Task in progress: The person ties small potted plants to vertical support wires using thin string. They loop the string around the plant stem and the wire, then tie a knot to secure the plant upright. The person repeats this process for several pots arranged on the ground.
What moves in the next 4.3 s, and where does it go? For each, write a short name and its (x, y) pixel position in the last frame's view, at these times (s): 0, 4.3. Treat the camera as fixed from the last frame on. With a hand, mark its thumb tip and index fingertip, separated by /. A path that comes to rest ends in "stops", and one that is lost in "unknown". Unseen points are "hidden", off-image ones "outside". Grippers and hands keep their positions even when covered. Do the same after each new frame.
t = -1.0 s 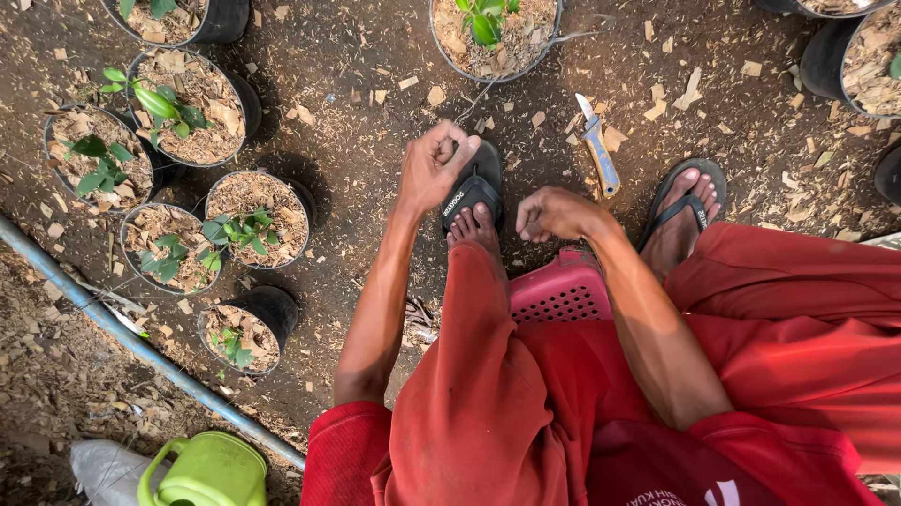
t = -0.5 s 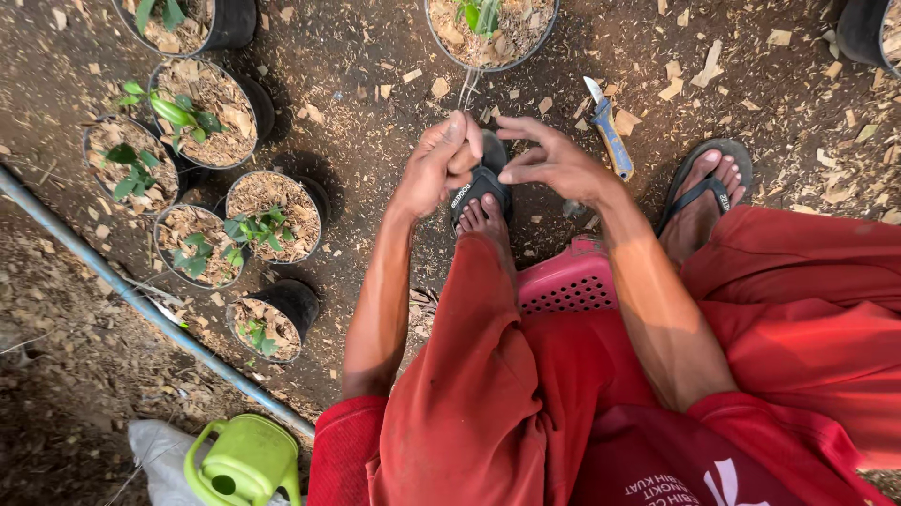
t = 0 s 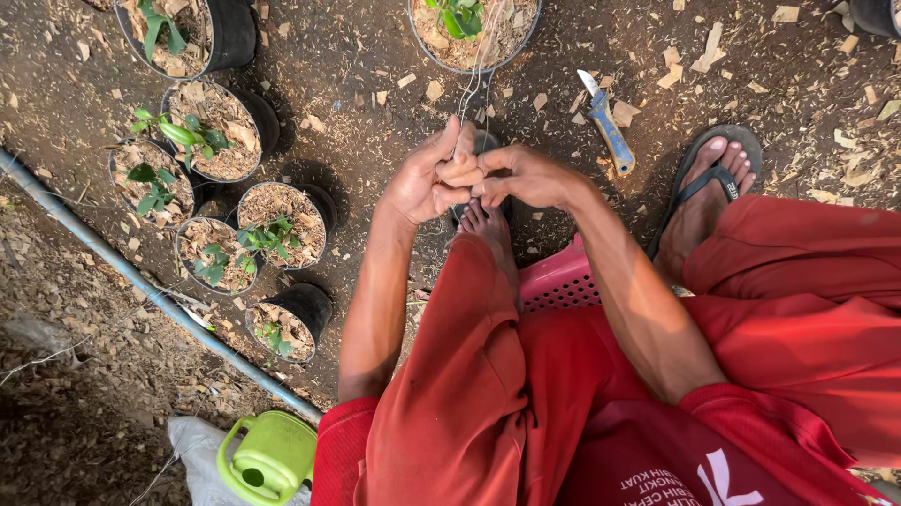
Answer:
black pot with bright green seedling: (474, 20) (477, 55)
left hand: (448, 117)/(458, 156) (484, 55)/(472, 47)
right hand: (483, 191)/(478, 189) (495, 47)/(494, 54)

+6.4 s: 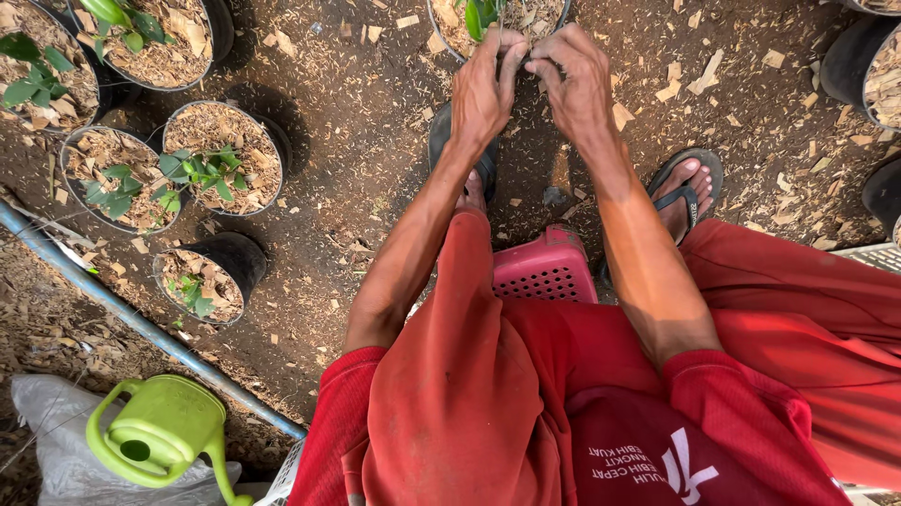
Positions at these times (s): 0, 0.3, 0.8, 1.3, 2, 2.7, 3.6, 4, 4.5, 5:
black pot with bright green seedling: (500, 17) (500, 14) (497, 5) (504, 2) (504, 2) (504, 2) (525, 16) (534, 23) stops
thin wire pot hanger: (503, 21) (497, 20) (499, 11) (519, 41) (513, 30) (530, 47) (596, 43) hidden hidden hidden
left hand: (526, 33)/(526, 22) (540, 54)/(520, 16) (538, 37)/(533, 28) (542, 88)/(531, 60) (510, 73)/(527, 59) (460, 85)/(469, 67) unknown
right hand: (524, 54)/(524, 49) (526, 55)/(520, 29) (534, 70)/(528, 58) (536, 37)/(545, 50) (549, 55)/(549, 62) (500, 146)/(509, 156) (545, 85)/(538, 74) (577, 28)/(573, 13) (576, 23)/(572, 10) (561, 51)/(559, 43)

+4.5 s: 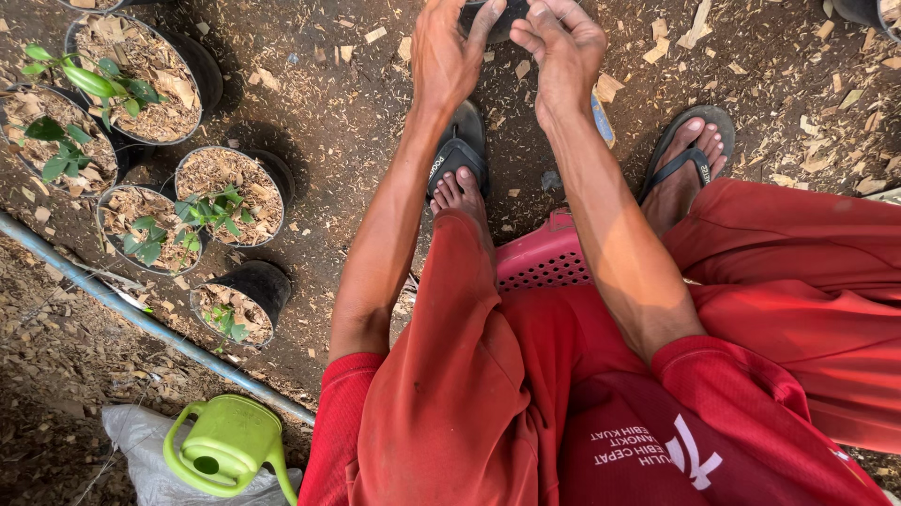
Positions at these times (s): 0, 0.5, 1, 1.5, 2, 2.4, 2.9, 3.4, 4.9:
black pot with bright green seedling: (496, 14) (499, 15) (487, 16) (495, 23) (495, 29) (496, 31) (499, 33) (497, 36) (516, 6)
thin wire pot hanger: hidden hidden (514, 46) (523, 61) (523, 66) (523, 63) (529, 65) (516, 55) (522, 61)
left hand: (499, 4)/outside (500, 31)/(499, 13) (505, 55)/(500, 45) (506, 56)/(505, 39) (507, 53)/(502, 50) (500, 47)/(495, 40) (501, 47)/(500, 32) (503, 55)/(511, 45) (510, 91)/(510, 76)
right hand: (538, 3)/outside (529, 34)/(526, 27) (533, 55)/(527, 43) (524, 76)/(535, 64) (527, 77)/(535, 68) (533, 71)/(528, 74) (543, 78)/(542, 81) (514, 82)/(522, 65) (523, 63)/(558, 28)

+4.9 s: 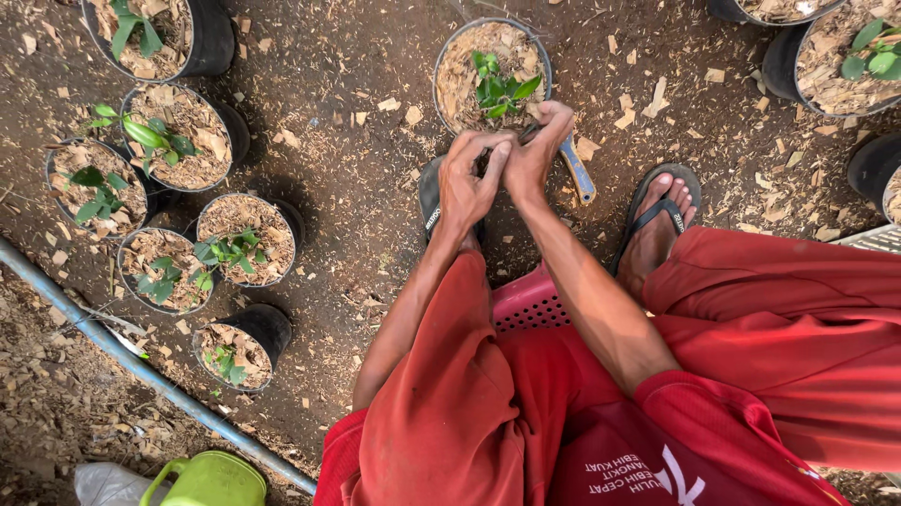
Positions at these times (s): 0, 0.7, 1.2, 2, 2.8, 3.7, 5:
black pot with bright green seedling: (491, 79) (491, 79) (491, 79) (538, 51) (536, 63) (542, 70) (560, 78)
thin wire pot hanger: (512, 124) (516, 113) (513, 111) (577, 76) (576, 80) (555, 109) (559, 130)
left hand: (503, 147)/(503, 135) (505, 143)/(518, 150) (469, 130)/(482, 117) (519, 75)/(516, 65) (535, 80)/(530, 73) (543, 120)/(542, 110) (552, 127)/(547, 127)
right hand: (513, 127)/(542, 99) (498, 199)/(497, 194) (487, 195)/(480, 194) (551, 103)/(544, 98) (554, 102)/(546, 97) (562, 118)/(554, 118) (559, 154)/(558, 148)

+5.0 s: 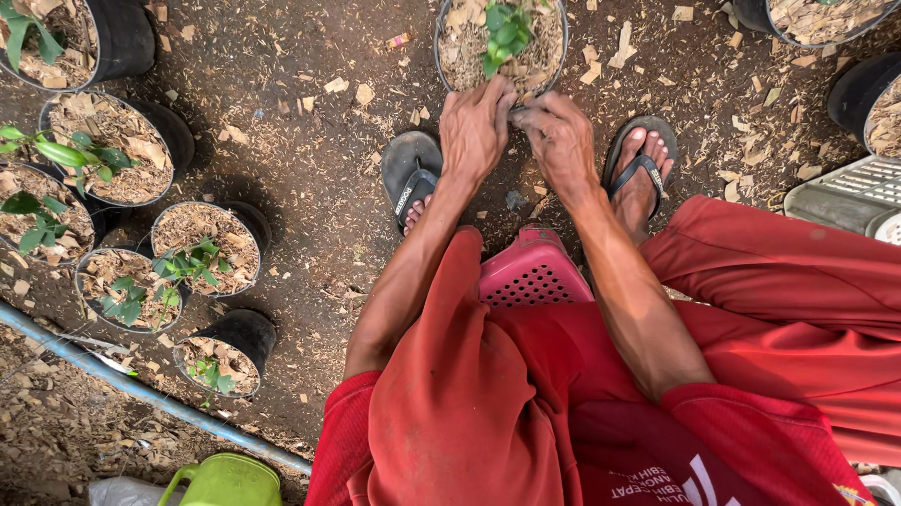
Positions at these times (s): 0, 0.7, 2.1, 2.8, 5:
black pot with bright green seedling: (501, 42) (492, 48) (497, 66) (497, 66) hidden
thin wire pot hanger: (518, 96) (503, 87) (507, 62) (490, 5) hidden
left hand: (511, 92)/(506, 93) (508, 118)/(502, 101) (517, 95)/(517, 63) (493, 25)/outside (280, 48)/(243, 36)
right hand: (523, 121)/(520, 114) (509, 120)/(510, 98) (506, 102)/(524, 85) (508, 5)/outside unknown

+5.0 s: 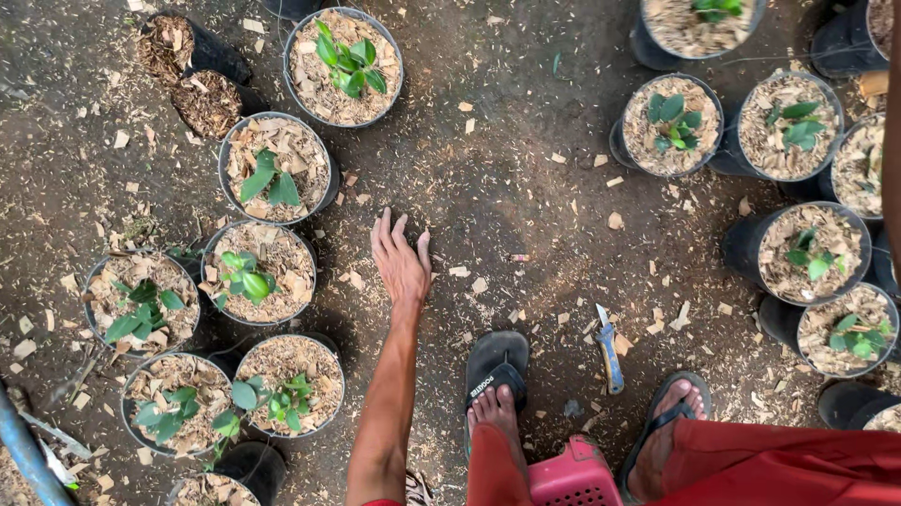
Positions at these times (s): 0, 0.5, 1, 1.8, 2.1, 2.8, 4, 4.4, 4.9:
black pot with dark green seedling: hidden hidden hidden hidden outside (557, 236) (617, 284) stops
left hand: (426, 230)/(400, 213) (422, 228)/(397, 218) (424, 238)/(401, 228) (423, 230)/(398, 221) (420, 220)/(395, 212) (511, 278)/(510, 270) (778, 363)/(781, 344) (725, 338)/(727, 317) (737, 354)/(737, 333)

